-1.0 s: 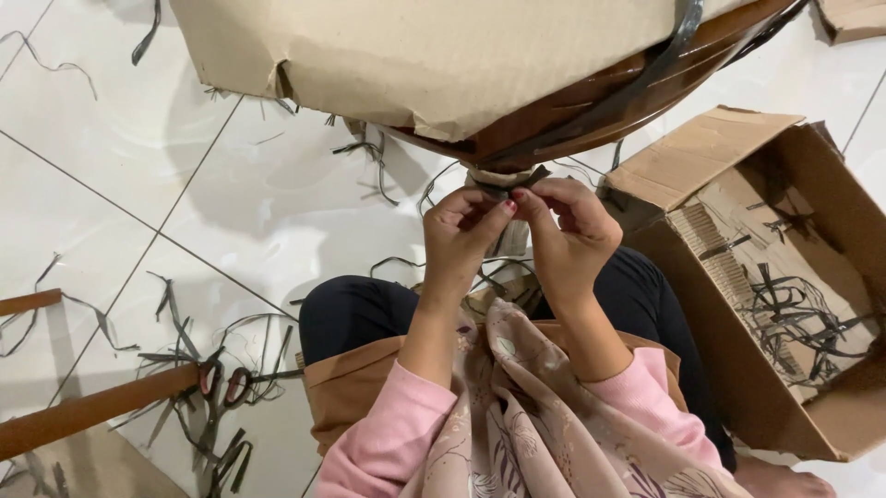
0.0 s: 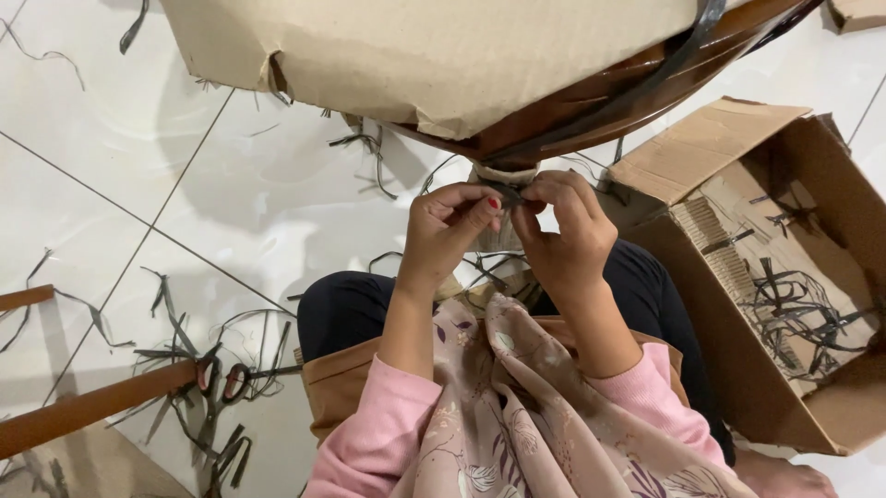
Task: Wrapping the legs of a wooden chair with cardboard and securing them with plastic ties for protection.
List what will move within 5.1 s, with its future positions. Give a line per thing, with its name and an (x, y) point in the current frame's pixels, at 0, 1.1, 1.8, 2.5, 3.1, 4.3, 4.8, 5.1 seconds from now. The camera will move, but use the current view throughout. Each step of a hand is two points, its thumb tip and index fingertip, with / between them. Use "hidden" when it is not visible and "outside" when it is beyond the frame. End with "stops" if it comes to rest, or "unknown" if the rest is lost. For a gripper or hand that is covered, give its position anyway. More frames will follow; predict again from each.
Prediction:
black plastic tie: (509, 196) (502, 208) (538, 192) (531, 196) (522, 202) (519, 195) (523, 194) (508, 203)
wooden chair wrapped in cardboard: (478, 66) (478, 66) (484, 71) (471, 55) (495, 59) stops
left hand: (497, 199)/(502, 198) (489, 186)/(499, 212) (518, 215)/(520, 232) (512, 203)/(515, 199) (526, 199)/(523, 213) (493, 184)/(495, 190) (495, 217)/(473, 205) (479, 219)/(462, 210)
right hand: (531, 180)/(525, 192) (529, 234)/(527, 254) (551, 188)/(546, 195) (539, 212)/(541, 223) (525, 201)/(533, 197) (521, 197)/(523, 194) (525, 190)/(522, 193) (501, 199)/(505, 193)

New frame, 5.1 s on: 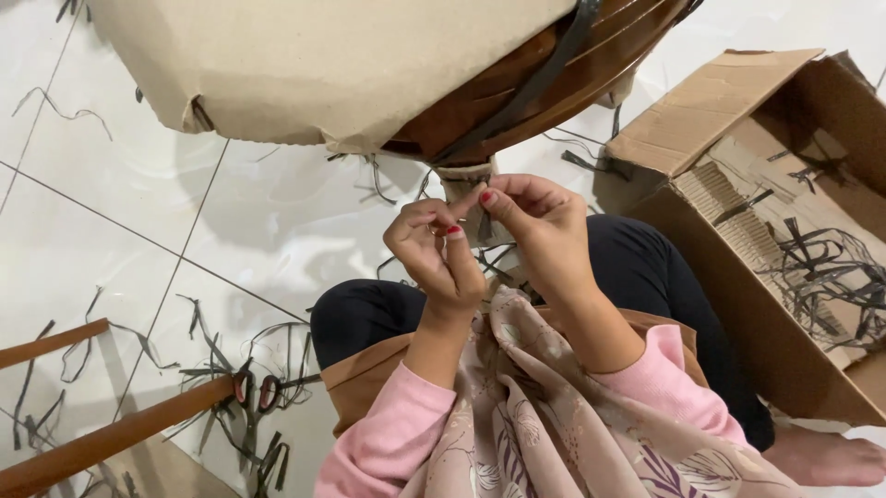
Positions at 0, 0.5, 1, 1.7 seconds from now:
left hand: (452, 222)/(434, 215) (479, 189)/(460, 192) (481, 194)/(457, 157) (476, 196)/(461, 185)
right hand: (480, 196)/(486, 189) (488, 195)/(488, 193) (493, 197)/(490, 192) (503, 197)/(499, 193)

